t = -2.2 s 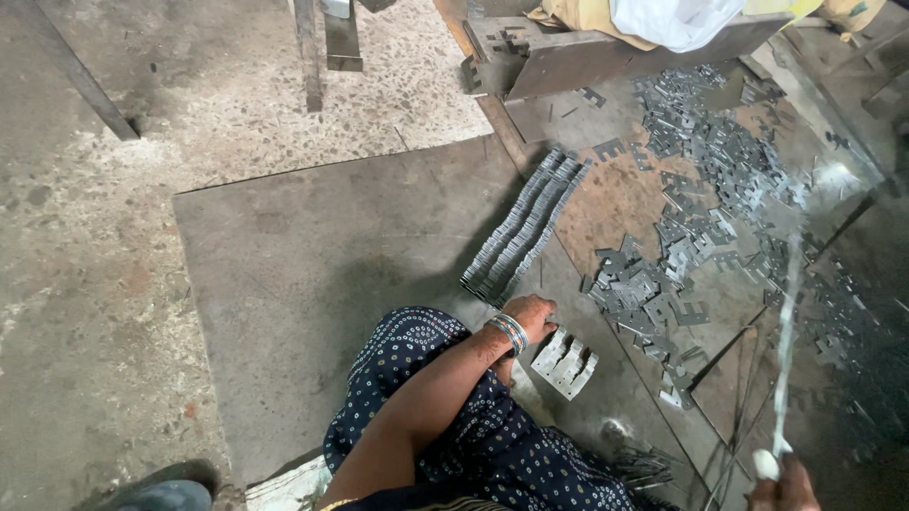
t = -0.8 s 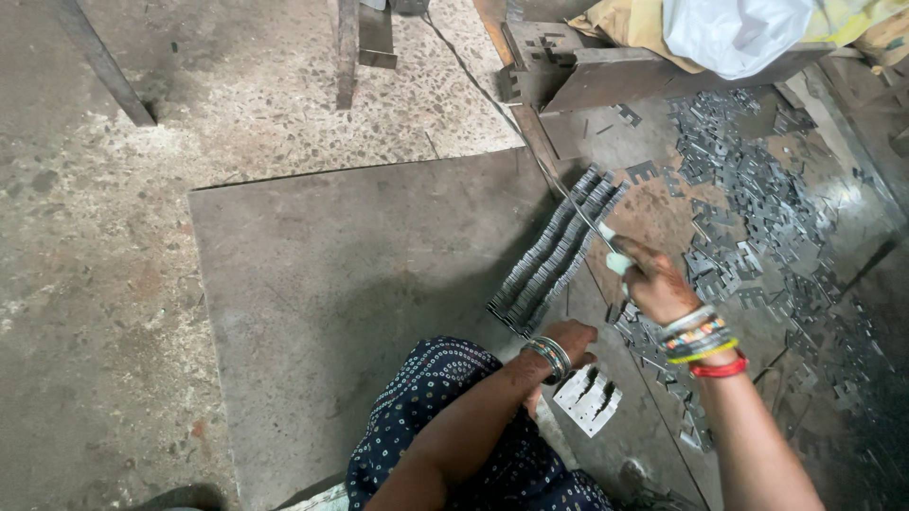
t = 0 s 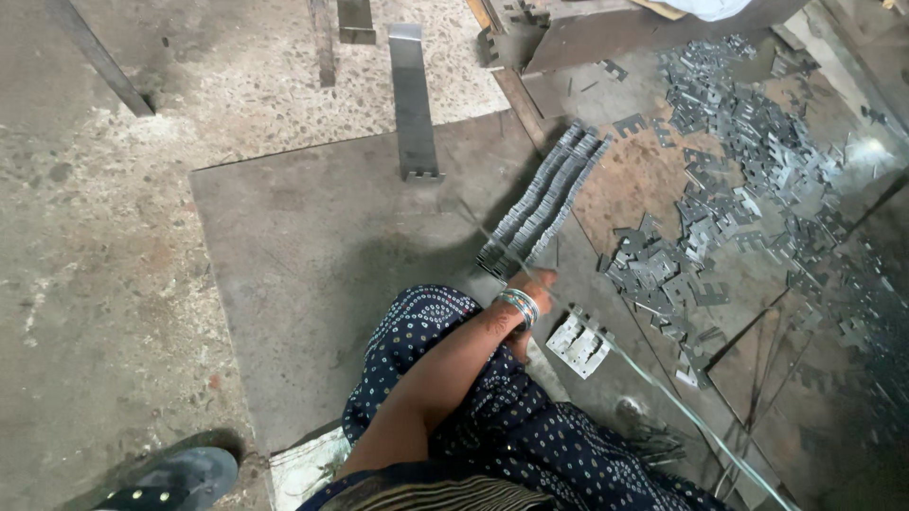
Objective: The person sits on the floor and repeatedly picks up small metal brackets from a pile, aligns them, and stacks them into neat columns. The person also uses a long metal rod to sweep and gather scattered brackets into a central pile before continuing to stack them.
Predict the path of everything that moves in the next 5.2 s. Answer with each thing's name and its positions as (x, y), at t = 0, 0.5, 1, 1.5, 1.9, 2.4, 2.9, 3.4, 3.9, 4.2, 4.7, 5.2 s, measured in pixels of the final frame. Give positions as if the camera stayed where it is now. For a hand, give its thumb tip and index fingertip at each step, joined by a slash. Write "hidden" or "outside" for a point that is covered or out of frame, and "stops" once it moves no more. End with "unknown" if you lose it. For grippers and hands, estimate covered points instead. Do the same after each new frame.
long twisted metal rod: (628, 361) (841, 367) (768, 404) (757, 421) stops
long flat sheet-metal strip: (412, 102) (412, 102) (407, 116) (443, 144) (586, 150) (572, 195) (574, 208) (569, 208) (557, 197) (557, 189) (551, 174) (566, 159)
short stack of E-shaped plates: (579, 343) (579, 343) (579, 343) (579, 343) (579, 343) (579, 343) (579, 343) (574, 350) (571, 349) (555, 217) (567, 157) (607, 129)
left hand: (558, 300)/(549, 286) (491, 219)/(489, 192) (416, 210)/(417, 204) (417, 241)/(420, 238) (514, 250)/(524, 250) (502, 272)/(512, 278) (493, 294)/(508, 286) (504, 299)/(508, 296) (503, 285)/(502, 289) (506, 287)/(503, 291) (495, 302)/(494, 304) (488, 308)/(489, 302)
right hand: (775, 484)/(757, 455) (788, 509)/(784, 485) (770, 473)/(776, 460) (687, 446)/(707, 438) (686, 450)/(702, 441) (680, 449)/(702, 443) (612, 413)/(638, 392) (562, 379)/(581, 341) (563, 373)/(567, 360) (535, 264)/(552, 238) (559, 192)/(572, 165) (600, 173)/(637, 146)

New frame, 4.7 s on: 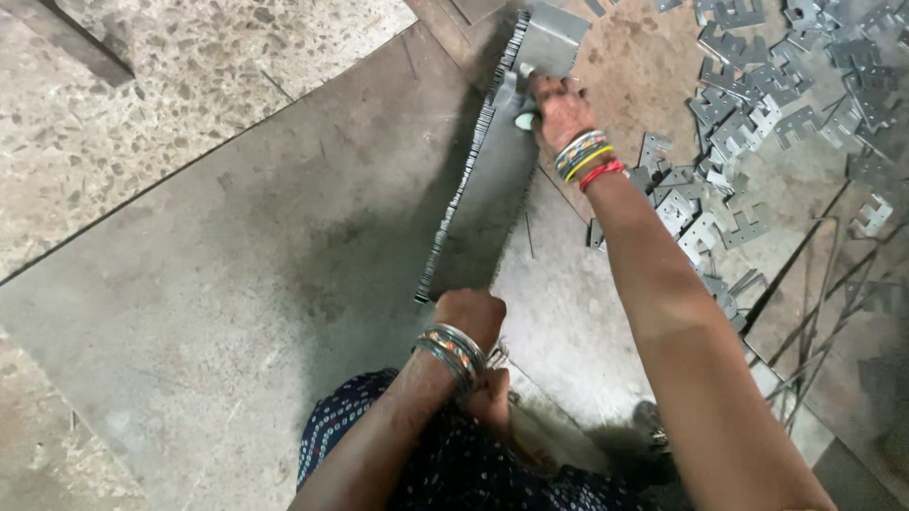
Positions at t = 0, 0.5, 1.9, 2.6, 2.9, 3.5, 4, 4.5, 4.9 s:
long flat sheet-metal strip: (503, 163) (527, 114) (587, 330) stops
short stack of E-shaped plates: (523, 97) (575, 22) (655, 185) (655, 185) (655, 185) hidden hidden hidden hidden
loose bunch of E-shaped plates: hidden hidden hidden (552, 323) (550, 335) (556, 342) (549, 340) (550, 341) (549, 327)
left hand: (486, 318)/(487, 319) (479, 338)/(478, 327) (566, 311)/(557, 296) (519, 278)/(569, 309) (531, 281)/(568, 316) (572, 302)/(582, 327) (569, 313)/(567, 321) (565, 301)/(569, 320) (562, 324)/(562, 322)
right hand: (527, 118)/(534, 73) (577, 68)/(623, 9) (582, 312)/(564, 288) (654, 331)/(673, 325) (608, 354)/(629, 351) (658, 339)/(628, 313) (652, 322)/(623, 305) (676, 350)/(664, 340) (623, 372)/(605, 350)

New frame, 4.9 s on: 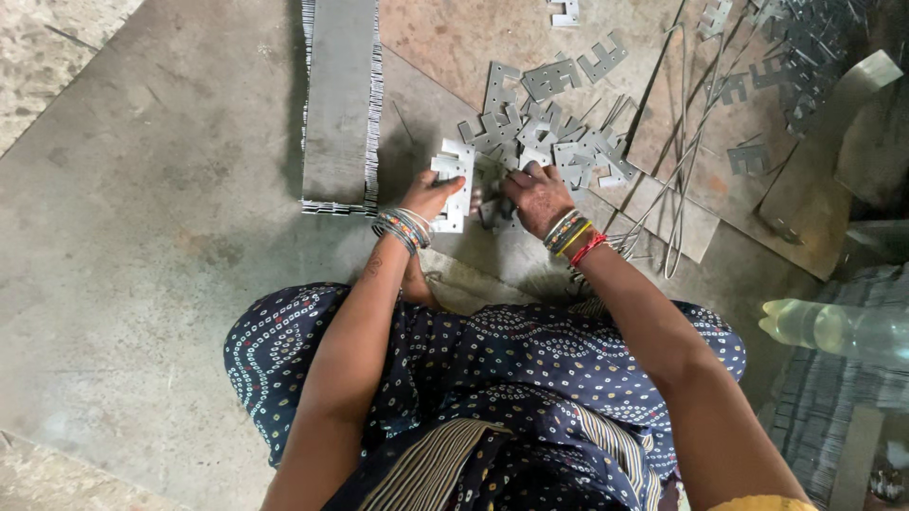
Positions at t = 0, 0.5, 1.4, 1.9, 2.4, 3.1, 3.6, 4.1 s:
loose bunch of E-shaped plates: (452, 189) (454, 184) (442, 175) (432, 164) (440, 168) (442, 176) (465, 176) (477, 183)
left hand: (462, 182)/(463, 181) (449, 147)/(461, 163) (423, 133)/(455, 146) (425, 133)/(440, 136) (422, 127)/(443, 144) (420, 128)/(442, 142) (456, 158)/(467, 153) (469, 159)/(475, 155)
right hand: (524, 207)/(504, 192) (513, 184)/(491, 154) (524, 165)/(507, 137) (488, 205)/(467, 192) (493, 174)/(495, 152) (524, 197)/(513, 171) (563, 189)/(576, 168) (556, 166)/(552, 156)

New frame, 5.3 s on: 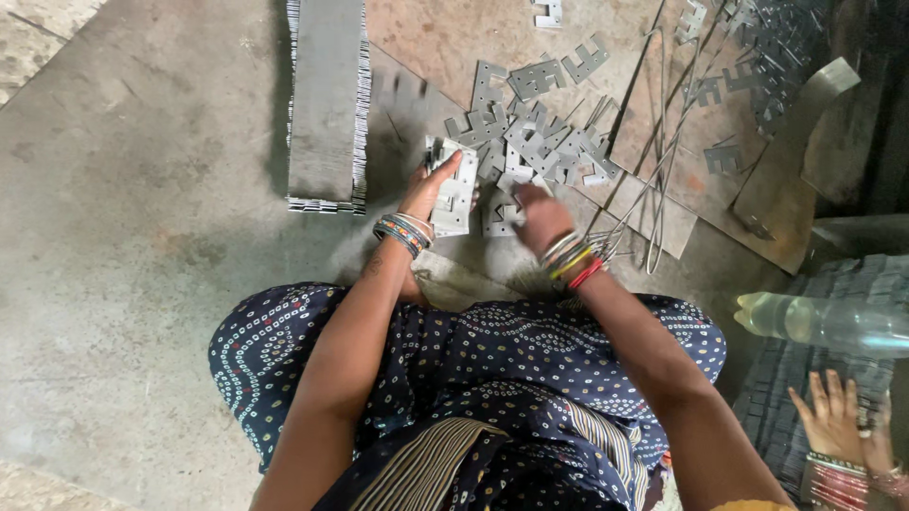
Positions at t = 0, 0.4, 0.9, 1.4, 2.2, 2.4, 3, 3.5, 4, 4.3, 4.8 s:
left hand: (457, 157)/(464, 164) (454, 158)/(464, 174) (448, 164)/(465, 172) (448, 161)/(469, 177) (450, 160)/(451, 161) (454, 160)/(457, 159) (453, 159)/(454, 155) (450, 160)/(454, 160) (437, 154)/(456, 162) (454, 184)/(458, 177) (454, 170)/(457, 163)
right hand: (517, 220)/(519, 203) (536, 210)/(521, 192) (534, 215)/(525, 194) (534, 172)/(543, 136) (539, 177)/(542, 162) (528, 162)/(527, 144) (534, 151)/(548, 145) (525, 201)/(524, 178) (570, 169)/(589, 124) (587, 180)/(601, 140) (539, 198)/(539, 172)

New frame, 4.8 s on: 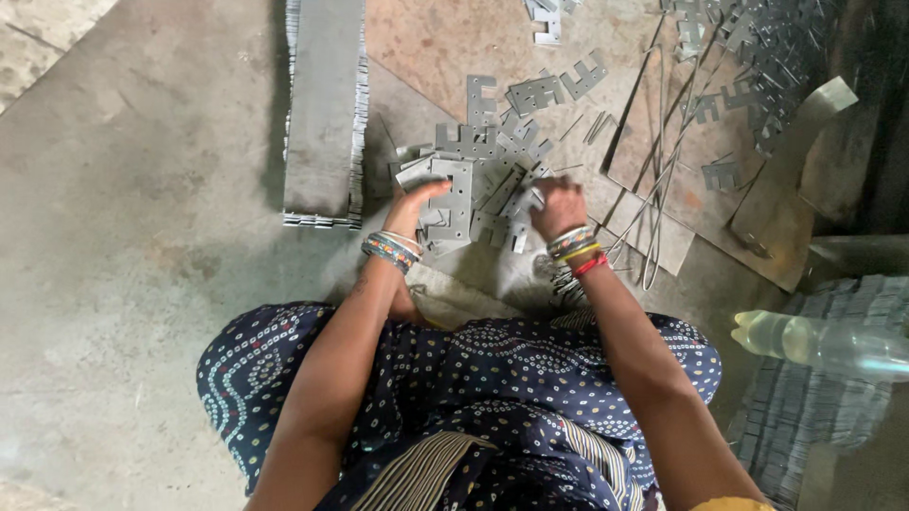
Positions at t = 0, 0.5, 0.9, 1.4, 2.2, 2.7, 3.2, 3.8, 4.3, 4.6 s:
left hand: (444, 185)/(447, 177) (439, 178)/(433, 167) (440, 181)/(440, 169) (446, 191)/(446, 182) (440, 187)/(447, 183) (445, 185)/(425, 184) (436, 177)/(444, 173) (432, 168)/(438, 169) (437, 170)/(447, 166) (424, 162)/(436, 161)
right hand: (529, 210)/(529, 185) (501, 249)/(510, 207) (527, 217)/(529, 198) (542, 197)/(510, 183) (553, 203)/(556, 183) (554, 204)/(565, 174) (532, 196)/(542, 167) (519, 220)/(520, 205) (525, 211)/(502, 188) (525, 219)/(511, 188)

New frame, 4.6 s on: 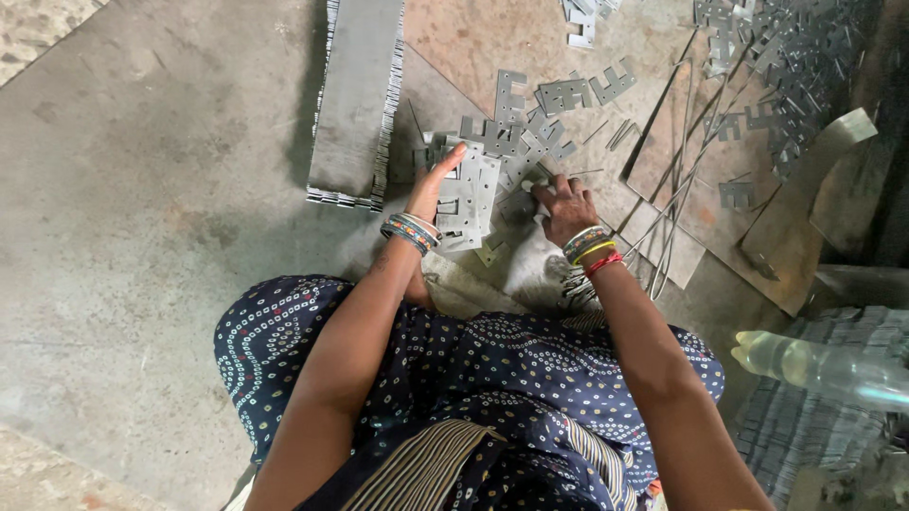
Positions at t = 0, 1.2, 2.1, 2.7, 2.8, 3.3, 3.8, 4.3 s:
loose bunch of E-shaped plates: (464, 194) (463, 182) (457, 181) (452, 181) (450, 181) (454, 186) stops
right hand: (546, 222)/(535, 189) (551, 220)/(561, 210) (538, 162)/(537, 122) (522, 205)/(520, 170) (532, 202)/(530, 170) (534, 189)/(537, 152) (537, 190)/(540, 174) (529, 162)/(548, 135)

